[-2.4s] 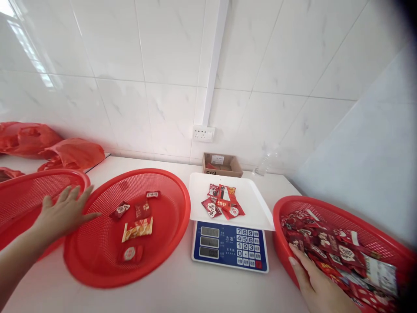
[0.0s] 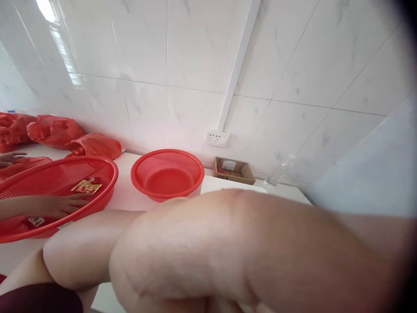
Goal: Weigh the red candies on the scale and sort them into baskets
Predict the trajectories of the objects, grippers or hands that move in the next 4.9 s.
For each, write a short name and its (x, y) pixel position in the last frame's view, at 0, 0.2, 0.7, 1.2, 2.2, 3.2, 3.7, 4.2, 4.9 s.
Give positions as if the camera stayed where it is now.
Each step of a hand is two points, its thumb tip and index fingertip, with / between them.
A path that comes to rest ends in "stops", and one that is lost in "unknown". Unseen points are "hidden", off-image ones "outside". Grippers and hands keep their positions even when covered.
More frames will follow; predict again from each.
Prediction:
red, white and orange snack packet: (238, 198) (238, 198) (238, 198) (238, 198) (238, 198) (238, 198) (231, 193) (192, 169) (157, 179)
tiny red and gold candy: (235, 209) (235, 209) (235, 209) (235, 209) (234, 210) (176, 181) stops

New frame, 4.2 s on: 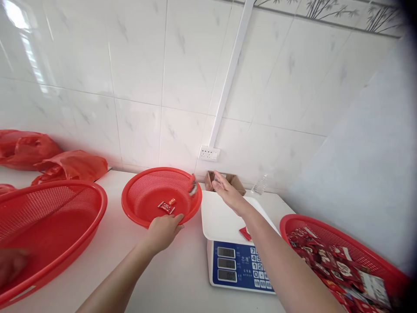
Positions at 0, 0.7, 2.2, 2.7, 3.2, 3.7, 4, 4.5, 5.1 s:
red, white and orange snack packet: (193, 186) (154, 199) stops
red candy packet with black character: hidden hidden hidden (324, 225) (239, 228) (245, 218) (236, 216) (227, 206) (229, 213)
dark red candy packet with dotted edge: hidden hidden hidden hidden (240, 215) (226, 217) (221, 214) (218, 224) (219, 226)
tiny orange-red candy: hidden hidden hidden hidden hidden (233, 221) (218, 226) (211, 236) (210, 237)
right hand: (214, 184)/(215, 173) (243, 227)/(236, 223) (333, 276)/(314, 252) (316, 223)/(313, 218) (234, 214)/(229, 204) (243, 201)/(241, 199) (248, 203)/(246, 201) (230, 215)/(225, 206) (232, 214)/(230, 216)

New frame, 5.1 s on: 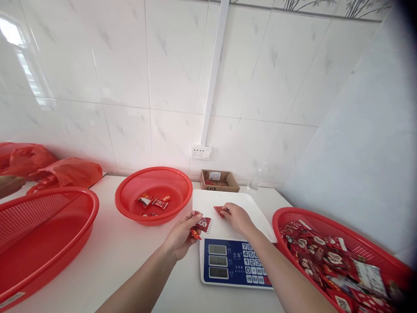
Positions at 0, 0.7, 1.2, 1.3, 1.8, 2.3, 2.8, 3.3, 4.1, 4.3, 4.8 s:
red candy packet with black character: (220, 210) (221, 207) (225, 206) (227, 208) (234, 208) stops
dark red candy packet with dotted edge: (204, 223) (207, 227) (221, 233) (223, 235) (211, 227) (222, 218) (241, 225) (260, 241) (232, 252) (229, 255) (217, 256)
tiny orange-red candy: (195, 235) (199, 236) (201, 236) (202, 237) (204, 238) (204, 239) (220, 222) (227, 215) (226, 211) stops
left hand: (204, 214)/(200, 218) (210, 215)/(208, 212) (224, 210)/(225, 220) (226, 210)/(227, 219) (214, 219)/(211, 213) (210, 226)/(206, 214) (222, 220)/(220, 216) (228, 218)/(229, 216) (232, 240)/(231, 238) (230, 241)/(228, 242) (219, 243)/(217, 242)
right hand: (223, 211)/(221, 213) (222, 211)/(220, 196) (226, 210)/(222, 207) (226, 210)/(222, 215) (233, 210)/(233, 205) (226, 219)/(226, 215) (246, 223)/(244, 220) (268, 240)/(263, 237) (326, 278)/(317, 256) (321, 287)/(309, 257) (317, 255)/(305, 248)

